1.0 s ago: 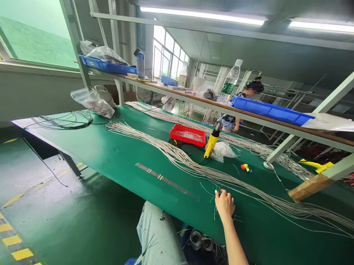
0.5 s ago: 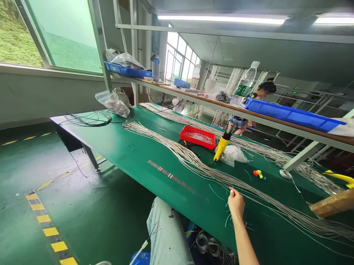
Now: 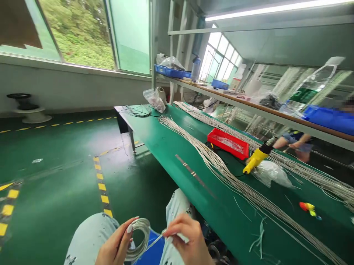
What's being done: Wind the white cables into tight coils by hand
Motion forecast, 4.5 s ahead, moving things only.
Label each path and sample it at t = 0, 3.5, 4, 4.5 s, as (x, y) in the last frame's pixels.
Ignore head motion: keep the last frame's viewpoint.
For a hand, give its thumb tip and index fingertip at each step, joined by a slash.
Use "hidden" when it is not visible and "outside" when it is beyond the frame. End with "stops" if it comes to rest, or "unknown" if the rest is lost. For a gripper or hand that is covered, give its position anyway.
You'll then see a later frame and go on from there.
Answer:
coiled white cable: (136, 239) (147, 251) (146, 254) (148, 255)
short white twist tie: (155, 241) (165, 245) (159, 243) (159, 247)
left hand: (132, 228)/(137, 222) (156, 249)/(157, 238) unknown
right hand: (166, 236)/(161, 237) (172, 228)/(172, 245) (166, 247)/(161, 248) (168, 259)/(166, 263)

